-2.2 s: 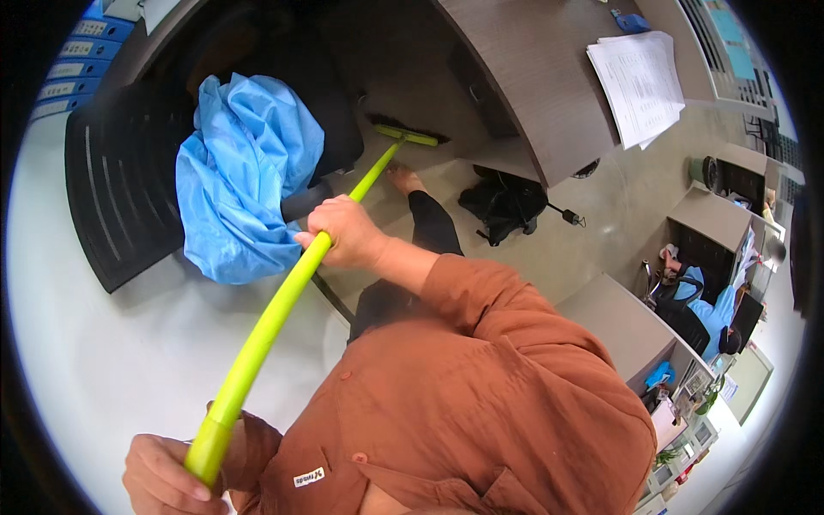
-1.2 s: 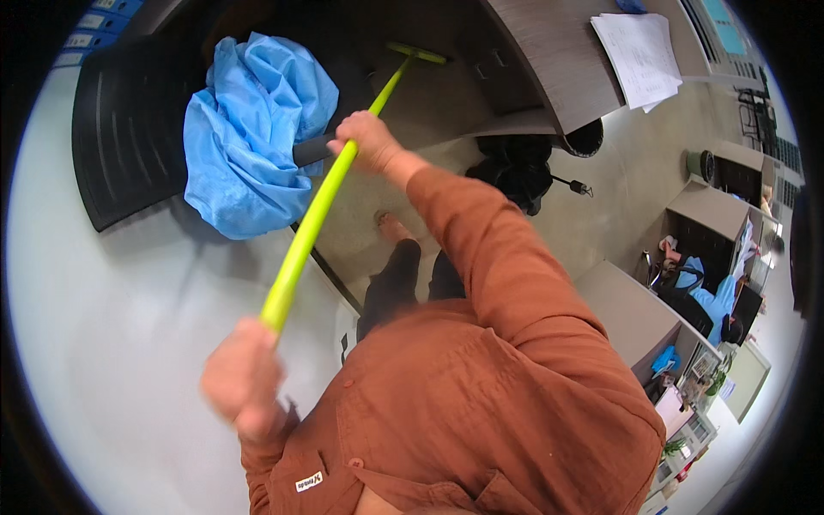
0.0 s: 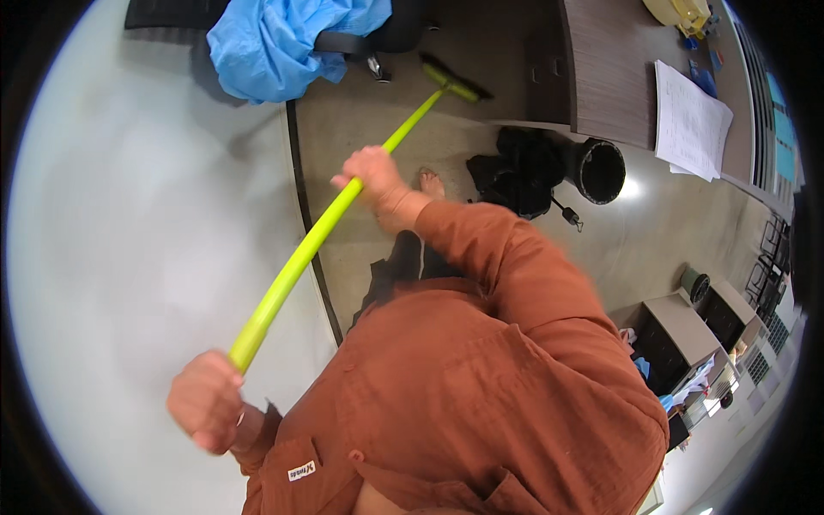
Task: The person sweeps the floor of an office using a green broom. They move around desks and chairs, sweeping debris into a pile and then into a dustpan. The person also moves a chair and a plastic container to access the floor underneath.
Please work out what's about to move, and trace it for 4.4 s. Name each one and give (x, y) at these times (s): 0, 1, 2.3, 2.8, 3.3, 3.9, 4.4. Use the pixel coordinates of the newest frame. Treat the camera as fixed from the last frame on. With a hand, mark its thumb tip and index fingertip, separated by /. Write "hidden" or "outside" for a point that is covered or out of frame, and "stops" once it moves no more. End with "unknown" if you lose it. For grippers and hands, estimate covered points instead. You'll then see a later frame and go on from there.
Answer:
green broom: (337, 209) (153, 291) (198, 225) (209, 249) (220, 268) (201, 159) (212, 40)
black mesh office chair with blue raincoat: (264, 19) (264, 19) outside outside outside stops
left hand: (207, 444)/(225, 428) (100, 469)/(131, 466) (112, 467)/(139, 485) unknown
right hand: (340, 183)/(358, 182) (271, 146)/(271, 117) (493, 52)/(486, 39) (531, 42)/(543, 41) (313, 195)/(284, 155) (266, 142)/(275, 135) (277, 20)/(282, 14)

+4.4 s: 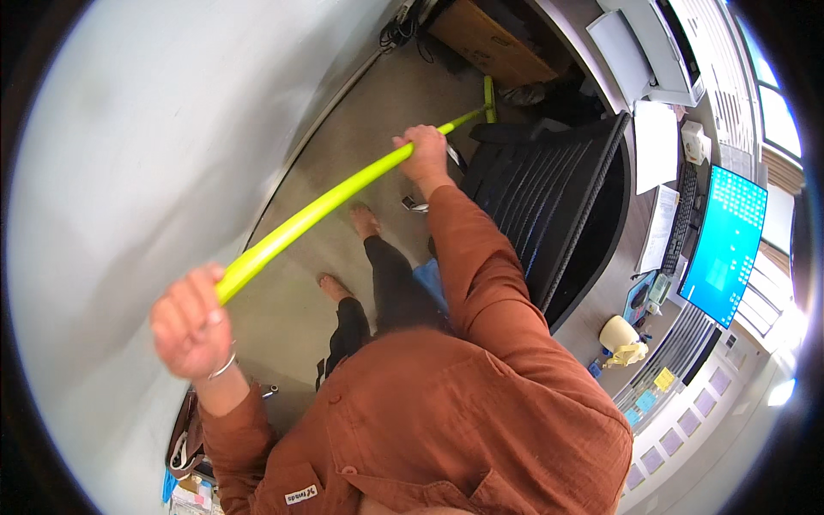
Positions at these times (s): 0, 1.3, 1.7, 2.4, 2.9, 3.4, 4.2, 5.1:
green broom: (360, 182) (270, 333) (280, 417) (288, 460) (319, 422) (320, 472) (363, 493) (301, 469)
left hand: (169, 328)/(192, 343) outside outside outside outside outside outside outside
right hand: (398, 142)/(408, 145) (279, 302)/(282, 300) (289, 380)/(287, 378) (300, 434)/(298, 431) (334, 366)/(339, 360) (332, 444)/(333, 434) (373, 475)/(369, 470) (298, 429)/(295, 425)

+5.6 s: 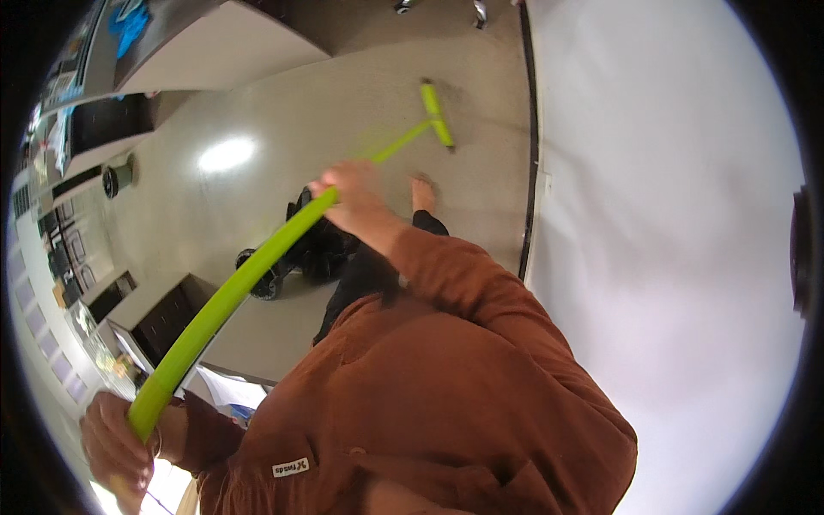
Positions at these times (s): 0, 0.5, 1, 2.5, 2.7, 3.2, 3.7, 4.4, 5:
green broom: (309, 215) (242, 218) (180, 275) (314, 161) (310, 148) (292, 239) (248, 226) (245, 185) (273, 174)
black umbrella: (319, 242) (319, 242) (319, 242) (305, 245) (309, 246) (391, 297) (401, 300) (346, 276) (321, 267)
left hand: (115, 497)/(133, 469) (93, 377)/(123, 393) (125, 470)/(136, 462) (299, 265)/(306, 265) (332, 276)/(333, 279) (427, 326)/(431, 328) (434, 325)/(436, 323) (374, 308)/(378, 309) (338, 297)/(339, 296)
right hand: (318, 191)/(330, 193) (282, 186)/(296, 188) (209, 248)/(220, 245) (316, 149)/(323, 149) (308, 142)/(318, 140) (294, 242)/(299, 243) (248, 230)/(256, 226) (247, 186)/(251, 188) (274, 169)/(279, 172)

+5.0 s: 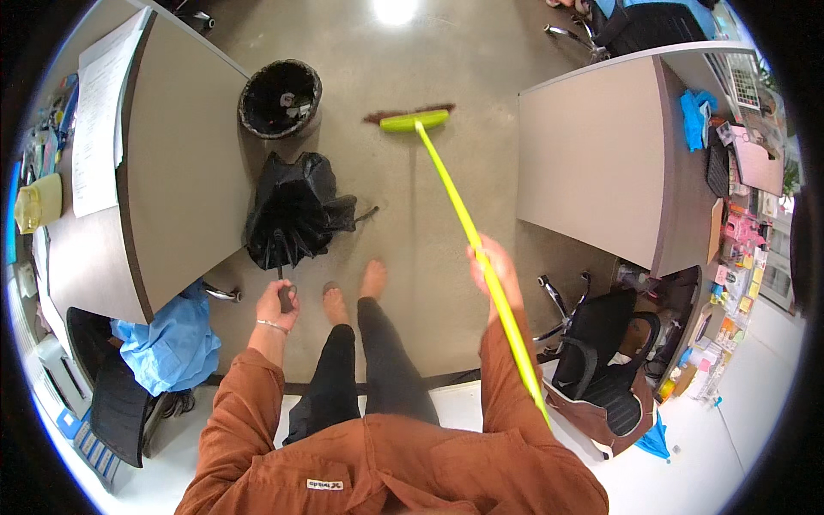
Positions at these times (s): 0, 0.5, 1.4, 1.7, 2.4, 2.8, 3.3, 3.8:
green broom: (471, 236) (466, 262) (442, 385) (431, 495) (517, 485) (522, 469) (542, 460) (552, 442)
black umbrella: (296, 210) (296, 205) (318, 211) stops
left hand: (282, 281)/(285, 285) (256, 251)/(260, 251) outside/(454, 495) unknown
right hand: (480, 247)/(471, 245) (479, 280)/(469, 266) (468, 401)/(469, 399) (454, 400)/(455, 393) (480, 423)/(484, 424) (488, 410)/(483, 415) (514, 405)/(509, 410) (524, 390)/(521, 393)

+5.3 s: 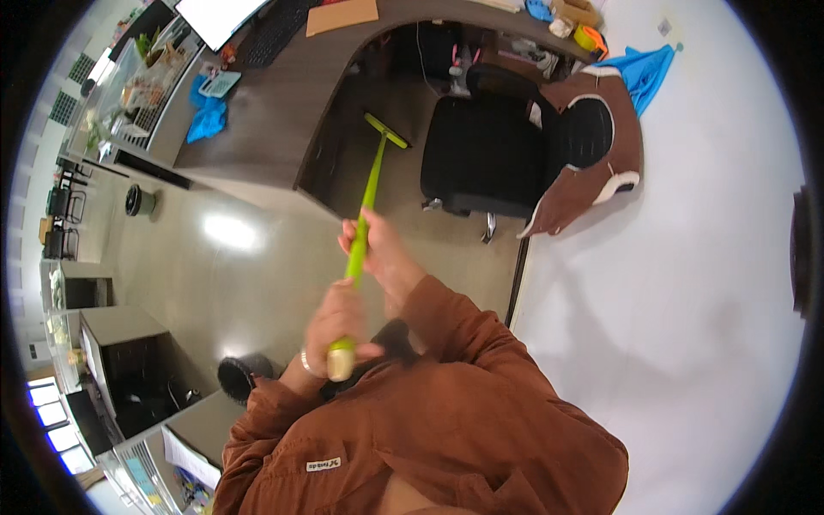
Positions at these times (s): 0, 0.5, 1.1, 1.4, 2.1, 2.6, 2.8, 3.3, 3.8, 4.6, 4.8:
green broom: (364, 221) (412, 191) (380, 133) (404, 144) (430, 151) (423, 144) (416, 141) (415, 163) (420, 197) (425, 218) (421, 253)
left hand: (378, 362)/(360, 333) (322, 126)/(304, 106) (328, 123)/(309, 96) (328, 123)/(309, 97) (333, 119)/(311, 97) unknown
right hand: (361, 210)/(354, 217) (415, 224)/(416, 225) (377, 138)/(379, 146) (407, 157)/(409, 166) (432, 178)/(431, 187) (416, 161)/(414, 169) (411, 152)/(407, 161) (428, 212)/(430, 224) (427, 240)/(431, 260) (440, 300)/(449, 317) (474, 357)/(477, 371)

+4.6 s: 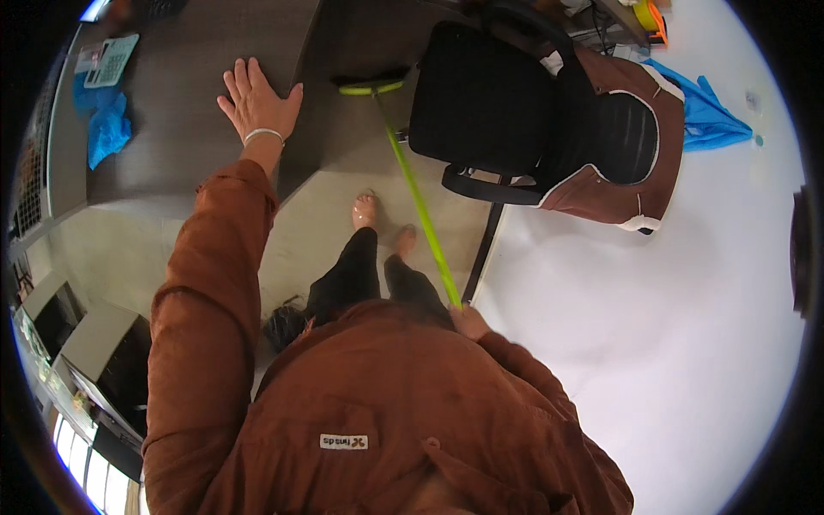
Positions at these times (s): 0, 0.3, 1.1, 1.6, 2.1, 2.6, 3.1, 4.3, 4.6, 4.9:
green broom: (418, 200) (415, 240) (449, 247) (449, 248) (341, 316) (425, 288) (432, 270) (331, 276) (317, 285) (346, 285)
left hand: (293, 85)/(250, 60) (292, 85)/(254, 63) (349, 368)/(354, 367) (341, 365)/(352, 365) (309, 375)/(317, 375) (316, 385)/(321, 386) (342, 371)/(346, 369) (354, 389)/(358, 385) (362, 392)/(367, 389) (365, 387)/(370, 383)
right hand: (448, 307)/(453, 315) (482, 360)/(482, 363) (515, 314)/(519, 317) (496, 298)/(504, 310) (477, 359)/(486, 354) (473, 343)/(482, 345) (496, 334)/(504, 339) (383, 292)/(399, 288) (387, 304)/(399, 295) (451, 316)/(458, 309)

